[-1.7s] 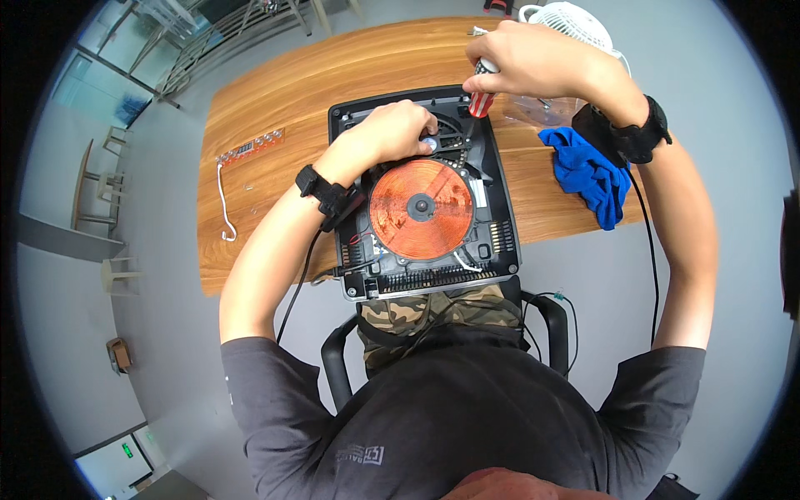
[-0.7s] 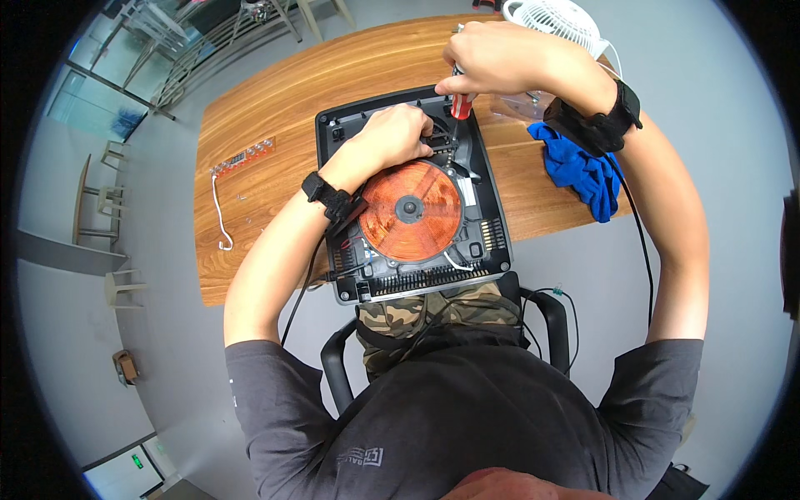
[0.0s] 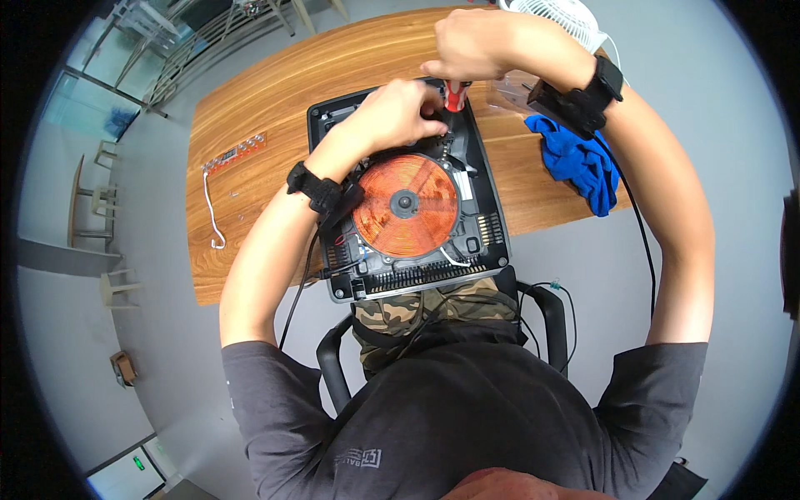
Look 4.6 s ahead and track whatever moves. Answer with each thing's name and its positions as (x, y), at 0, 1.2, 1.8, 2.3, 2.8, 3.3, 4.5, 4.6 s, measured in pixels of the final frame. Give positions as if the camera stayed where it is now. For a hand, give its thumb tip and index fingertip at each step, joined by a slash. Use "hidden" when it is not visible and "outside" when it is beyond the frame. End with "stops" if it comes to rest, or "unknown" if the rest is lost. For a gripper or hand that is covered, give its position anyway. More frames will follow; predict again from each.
red and white screwdriver: (454, 99) (464, 89) (461, 95) (477, 82) (375, 95) (266, 152) (286, 162) (286, 162)
left hand: (443, 132)/(436, 112) (461, 106)/(459, 91) (433, 145)/(433, 124) (436, 146)/(436, 120) (392, 93)/(375, 82) (278, 143)/(265, 143) (268, 193)/(256, 194) (263, 198)/(252, 199)
right hand: (442, 68)/(472, 63) (455, 72)/(463, 53) (439, 77)/(469, 53) (467, 52)/(510, 48) (370, 67)/(404, 49) (429, 84)/(444, 63) (486, 141)/(515, 142) (485, 142)/(515, 143)

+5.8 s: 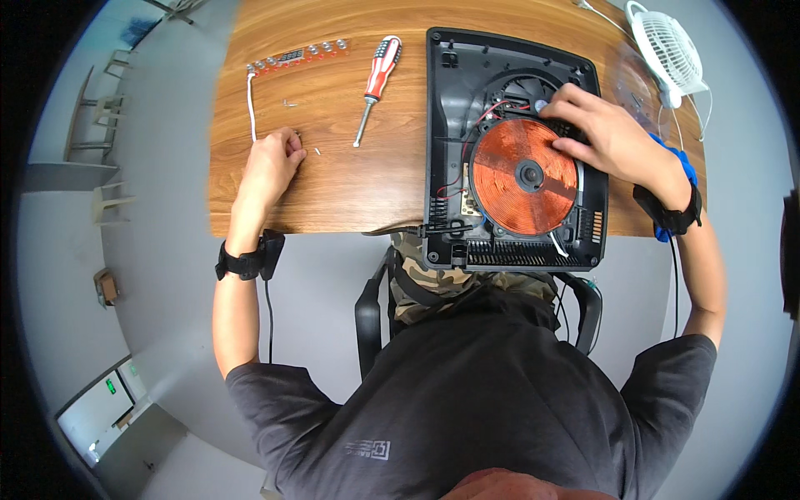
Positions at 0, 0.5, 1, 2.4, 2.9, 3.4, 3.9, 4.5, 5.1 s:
orange control circuit board with white cable: (298, 56) (298, 56) (298, 56) (326, 47) (318, 34) outside hidden (670, 4) (587, 16)
left hand: (301, 151)/(294, 150) (277, 155)/(272, 154) (270, 157)/(265, 153) (308, 68)/(319, 41) (296, 57)/(310, 36) outside outside (562, 19)/outside (463, 30)/(470, 3)
right hand: (564, 143)/(553, 114) (527, 139)/(514, 118) (534, 138)/(522, 118) (607, 147)/(606, 140) (603, 125)/(600, 115) (577, 52)/(568, 15) (555, 27)/outside (542, 28)/(537, 3) (597, 70)/(587, 13)

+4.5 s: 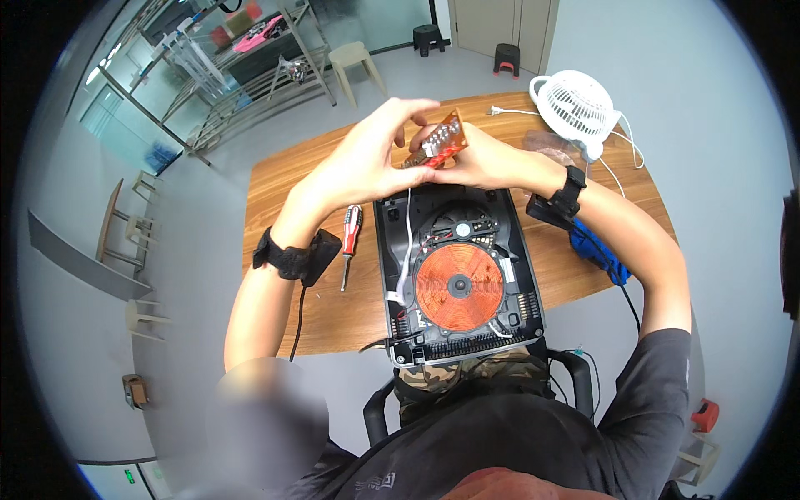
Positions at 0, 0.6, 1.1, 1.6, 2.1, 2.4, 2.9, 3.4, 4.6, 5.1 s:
orange control circuit board with white cable: (435, 144) (435, 162) (457, 191) (457, 194) (446, 196) stops
left hand: (425, 173)/(435, 107) (392, 191)/(393, 167) (408, 206)/(411, 193) (412, 208)/(414, 190) (394, 215)/(396, 194) (385, 220)/(386, 199) (393, 220)/(389, 198) stops
right hand: (423, 180)/(421, 159) (485, 183)/(471, 136) (504, 196)/(496, 178) (497, 199)/(489, 180) stops

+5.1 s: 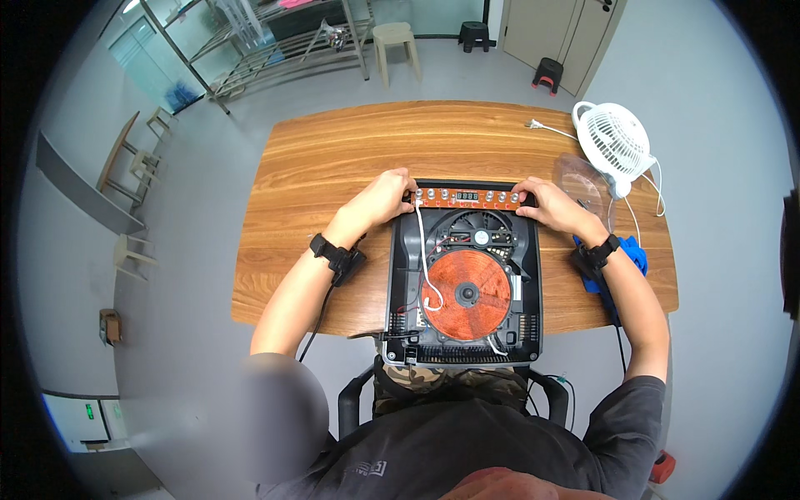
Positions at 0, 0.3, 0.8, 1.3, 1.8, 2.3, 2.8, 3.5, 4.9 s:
left hand: (410, 208)/(415, 189) (409, 209)/(415, 189) (416, 225)/(426, 213) (420, 294)/(425, 284) (406, 289)/(418, 279) (400, 297)/(416, 284) (406, 302)/(407, 297) (410, 293)/(406, 290) (415, 286)/(412, 283)
right hand: (520, 213)/(518, 194) (520, 212)/(517, 192) (521, 209)/(518, 191) (521, 209)/(517, 191) (521, 209)/(518, 187) (520, 211)/(519, 186) (527, 210)/(523, 184) (476, 267)/(474, 256) (479, 268)/(476, 253)

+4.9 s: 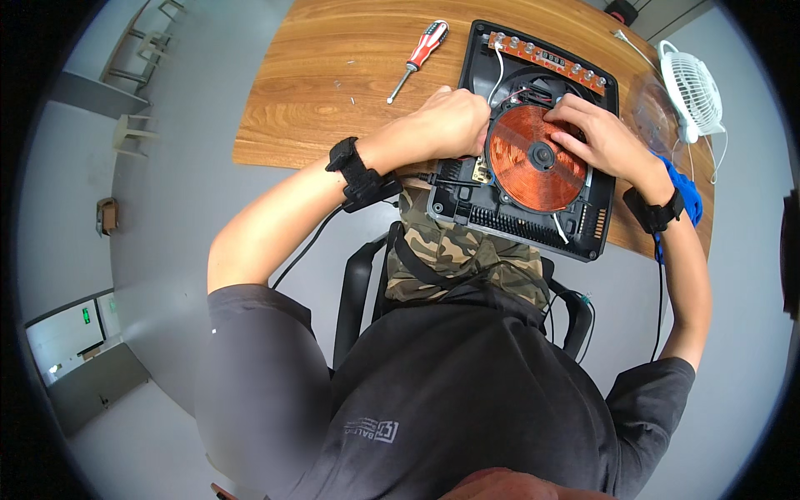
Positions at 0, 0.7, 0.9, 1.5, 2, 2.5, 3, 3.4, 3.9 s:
red and white screwdriver: (420, 56) (420, 56) (420, 56) (420, 56) (420, 56) (420, 56) (418, 57) (420, 8) (400, 6)
left hand: (471, 139)/(468, 135) (476, 147)/(472, 136) (475, 150)/(470, 139) (467, 151)/(466, 144) (463, 125)/(458, 108) (366, 55)/(361, 52) (424, 64)/(406, 57) (419, 26)/(406, 18) (391, 32)/(382, 21)
right hand: (556, 135)/(553, 120) (559, 142)/(553, 119) (559, 143)/(553, 120) (558, 151)/(551, 122) (599, 100)/(598, 86) (605, 93)/(607, 87) (567, 59)/(577, 56) (481, 5)/outside (408, 13)/(419, 0)

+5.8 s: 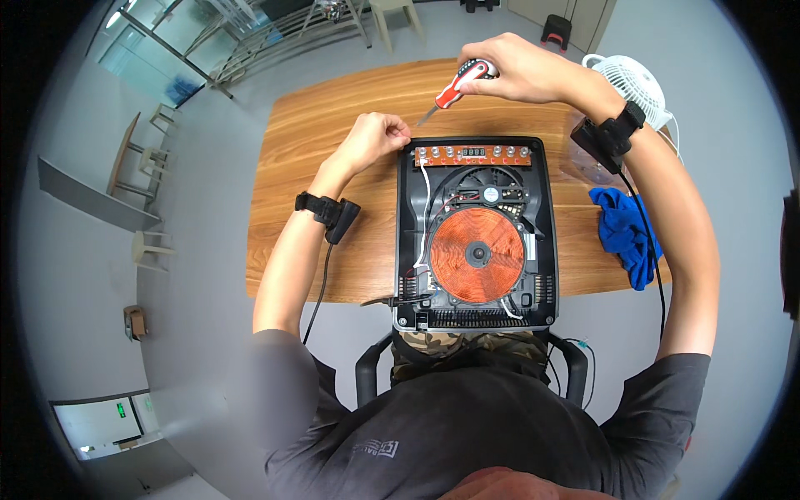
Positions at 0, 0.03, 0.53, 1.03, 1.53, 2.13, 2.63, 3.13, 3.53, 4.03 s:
red and white screwdriver: (449, 96) (448, 96) (425, 110) (424, 111) (497, 114) (589, 121) (589, 130) (596, 135) (595, 139) (559, 133)
left hand: (405, 140)/(404, 138) (407, 141)/(405, 138) (411, 148)/(405, 143) (413, 143)/(409, 138) (475, 144)/(471, 137) (529, 146)/(529, 141) (524, 151)/(525, 145) (525, 154)/(525, 147) (524, 153)/(525, 149) (519, 158)/(522, 150)
right hand: (461, 87)/(469, 74) (461, 87)/(469, 74) (441, 98)/(450, 84) (441, 101)/(448, 83) (503, 103)/(513, 80) (589, 101)/(589, 86) (586, 108)/(591, 93) (590, 113)/(598, 99) (580, 123)/(585, 101) (547, 120)/(548, 96)

